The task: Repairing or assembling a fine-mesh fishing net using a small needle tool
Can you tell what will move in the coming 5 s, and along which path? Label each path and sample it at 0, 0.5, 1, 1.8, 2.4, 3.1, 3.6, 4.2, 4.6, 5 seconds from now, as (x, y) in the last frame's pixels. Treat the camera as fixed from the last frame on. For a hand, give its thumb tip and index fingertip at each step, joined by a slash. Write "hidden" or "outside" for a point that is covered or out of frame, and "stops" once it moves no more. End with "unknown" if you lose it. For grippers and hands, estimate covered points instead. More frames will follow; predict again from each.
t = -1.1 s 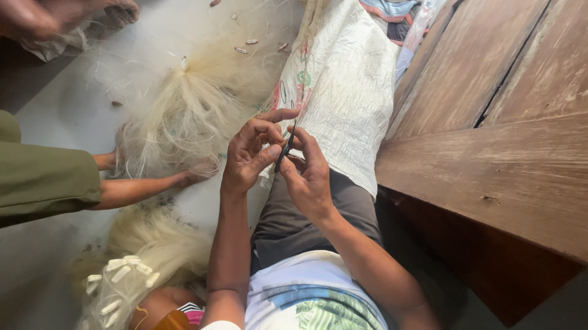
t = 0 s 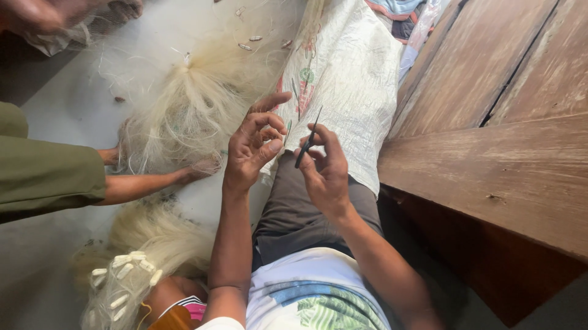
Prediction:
small black-handled scissors: (309, 141) (307, 135) (305, 126) (311, 116) (353, 195) hidden hidden hidden hidden hidden
fine-mesh fishing net with green rings: (300, 78) (306, 74) (304, 73) (302, 73) (294, 75) (270, 72) (285, 67) (281, 72) (274, 62) (309, 67)
left hand: (280, 141)/(283, 127) (254, 144)/(274, 127) (253, 145)/(275, 130) (248, 143)/(269, 132) (228, 124)/(245, 117) (219, 101)/(220, 107) (226, 92)/(229, 101) (220, 99)/(220, 107) (170, 97)/(174, 101) (200, 100)/(200, 99)
right hand: (297, 150)/(310, 123) (303, 144)/(316, 114) (302, 135)/(314, 104) (312, 124)/(310, 99) (346, 203)/(351, 180) (488, 255)/(507, 248) (413, 250)/(410, 241) (327, 174)/(328, 171) (289, 102)/(278, 103) (359, 86)/(360, 83)

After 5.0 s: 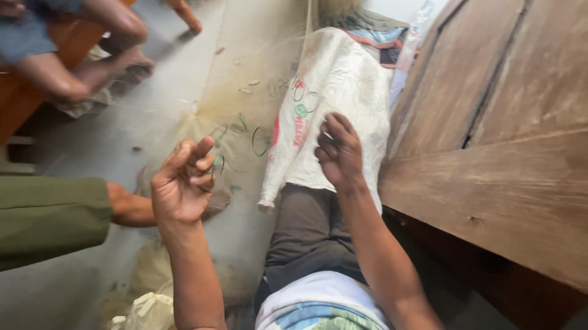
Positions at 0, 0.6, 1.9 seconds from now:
fine-mesh fishing net with green rings: (280, 108) (325, 122) (309, 125)
left hand: (185, 150)/(185, 149) (240, 165)/(247, 157) (223, 172)/(243, 159)
right hand: (331, 117)/(330, 115) (390, 187)/(386, 178) (386, 190)/(382, 182)

